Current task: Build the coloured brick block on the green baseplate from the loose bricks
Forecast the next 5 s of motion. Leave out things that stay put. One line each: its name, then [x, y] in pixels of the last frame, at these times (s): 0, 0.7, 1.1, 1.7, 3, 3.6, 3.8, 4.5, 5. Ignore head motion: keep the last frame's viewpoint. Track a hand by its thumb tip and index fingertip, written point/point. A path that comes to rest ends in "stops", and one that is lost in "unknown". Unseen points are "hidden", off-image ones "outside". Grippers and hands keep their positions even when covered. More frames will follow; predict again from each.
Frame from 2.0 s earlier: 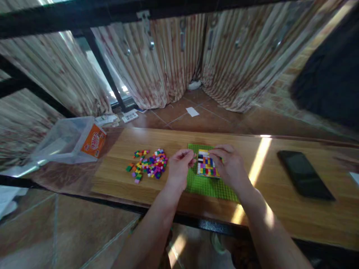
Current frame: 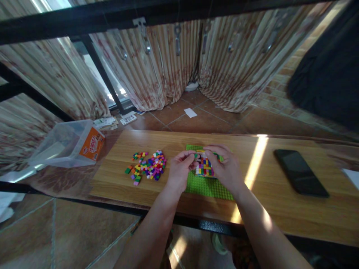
small dark green brick: [197, 156] [217, 151] [212, 152] hidden hidden hidden hidden hidden hidden
small green brick: hidden hidden hidden hidden hidden [194, 156] [202, 158] [226, 152] [218, 154]
left hand: [198, 154]/[196, 154] [197, 155]/[194, 153] [198, 159]/[197, 156] [197, 161]/[198, 157] [153, 158]/[156, 156] [192, 157]/[193, 156] [205, 162]/[204, 160] [194, 155]/[195, 151] [189, 156]/[192, 153]
right hand: [207, 153]/[203, 151] [218, 150]/[215, 150] [214, 153]/[210, 152] [214, 153]/[210, 152] [221, 155]/[218, 153] [208, 158]/[204, 152] [204, 161]/[200, 158] [226, 154]/[224, 150] [221, 155]/[217, 153]

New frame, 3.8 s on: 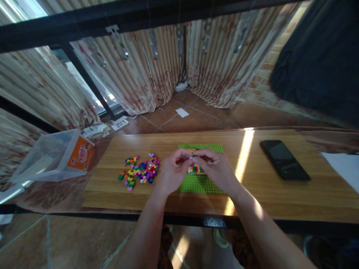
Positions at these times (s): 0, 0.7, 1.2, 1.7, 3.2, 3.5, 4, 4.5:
small green brick: [191, 157] [214, 149] [207, 151] [204, 151] hidden hidden hidden hidden
small white brick: hidden [182, 152] [180, 154] [180, 154] [189, 156] [192, 159] [210, 149] [208, 151]
left hand: [194, 161]/[193, 159] [184, 155]/[185, 151] [180, 156]/[183, 153] [180, 156]/[183, 153] [192, 159]/[190, 151] [194, 161]/[193, 152] [191, 160]/[191, 152] [188, 159]/[188, 153]
right hand: [193, 160]/[189, 157] [214, 151]/[212, 147] [210, 153]/[207, 150] [204, 150]/[204, 148] [198, 156]/[190, 152] [195, 159]/[188, 158] [211, 151]/[209, 148] [209, 153]/[205, 149]

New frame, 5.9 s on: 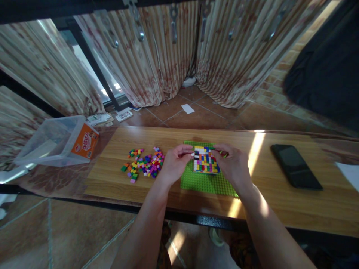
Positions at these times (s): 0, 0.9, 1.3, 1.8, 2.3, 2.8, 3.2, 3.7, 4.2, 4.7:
small white brick: [192, 155] [195, 155] [197, 153] [202, 153] [221, 149] [220, 148] [211, 150] [213, 150] hidden hidden
left hand: [193, 156]/[195, 149] [194, 157]/[196, 151] [197, 156]/[197, 147] [200, 156]/[203, 146] [191, 153]/[195, 147] [191, 154]/[195, 149] [189, 154]/[195, 149] [190, 154]/[195, 149] [191, 154]/[196, 150] [193, 153]/[198, 147]
right hand: [214, 150]/[211, 148] [209, 149]/[209, 146] [213, 149]/[210, 145] [205, 155]/[198, 154] [221, 150]/[219, 148] [221, 150]/[216, 149] [212, 151]/[212, 148] [211, 151]/[211, 145] [211, 151]/[215, 143] [212, 151]/[207, 143]

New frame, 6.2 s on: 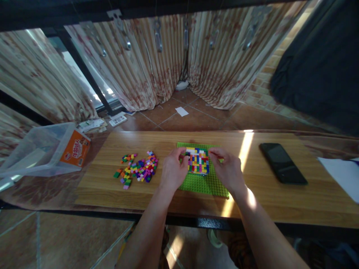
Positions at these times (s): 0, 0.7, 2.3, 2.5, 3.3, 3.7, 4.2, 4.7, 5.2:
small lilac brick: hidden hidden hidden hidden hidden hidden hidden [196, 157] [215, 148]
left hand: [186, 157]/[188, 151] [187, 158]/[189, 152] [188, 160]/[188, 150] [188, 160]/[188, 152] [163, 153]/[160, 146] [152, 154]/[153, 153] [171, 150]/[171, 148] [196, 156]/[195, 154] [184, 155]/[184, 152]
right hand: [211, 153]/[207, 152] [205, 153]/[207, 151] [210, 152]/[207, 152] [209, 157]/[203, 154] [212, 157]/[210, 153] [210, 156]/[209, 153] [215, 152]/[212, 149] [196, 161]/[192, 154] [214, 150]/[211, 146]

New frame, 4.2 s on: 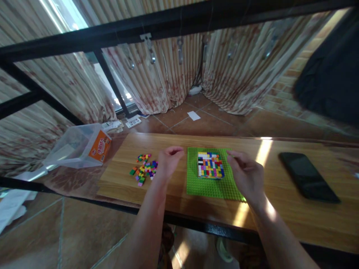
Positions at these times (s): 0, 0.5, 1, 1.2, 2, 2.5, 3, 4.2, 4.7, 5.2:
small lilac brick: hidden [209, 161] [228, 153] [222, 153] [221, 154] hidden hidden hidden hidden hidden
small lilac brick: hidden hidden hidden hidden hidden hidden hidden hidden [205, 162] [213, 161]
left hand: [183, 153]/[184, 151] [209, 159]/[208, 158] [196, 158]/[196, 155] [196, 160]/[196, 156] [197, 162]/[199, 156] [198, 162]/[200, 157] [199, 163]/[200, 157] [197, 157]/[198, 151] [207, 160]/[203, 150] [205, 155]/[204, 152]
right hand: [228, 158]/[225, 154] [209, 165]/[205, 158] [228, 155]/[225, 151] [223, 155]/[219, 152] [223, 154]/[218, 152] [219, 153]/[216, 152] [220, 153]/[217, 152] [232, 148]/[225, 147] [208, 161]/[201, 158] [216, 161]/[209, 158]

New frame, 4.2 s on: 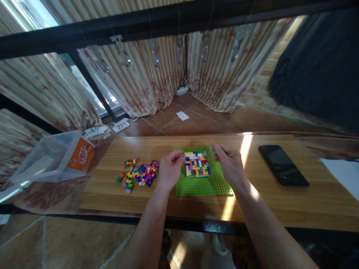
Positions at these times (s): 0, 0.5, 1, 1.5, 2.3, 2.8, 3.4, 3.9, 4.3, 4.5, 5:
small lilac brick: hidden [191, 162] [199, 160] [205, 154] [204, 155] hidden hidden hidden hidden hidden hidden
small magenta brick: hidden hidden hidden hidden hidden hidden hidden hidden [159, 157] [174, 157] [192, 160]
left hand: [184, 157]/[185, 152] [193, 160]/[189, 151] [191, 155]/[190, 153] [185, 160]/[186, 155] [188, 163]/[188, 158] [189, 164]/[189, 158] [157, 167]/[155, 158] [156, 164]/[159, 163] [165, 157]/[166, 155] [174, 156]/[175, 154] [191, 160]/[193, 156]
right hand: [215, 146]/[210, 145] [194, 161]/[186, 159] [201, 160]/[195, 158] [209, 157]/[204, 156] [204, 156]/[205, 154] [206, 157]/[208, 155] [211, 156]/[215, 153] [209, 155]/[213, 153] [210, 155]/[210, 153] [202, 158]/[200, 155] [195, 163]/[190, 160]

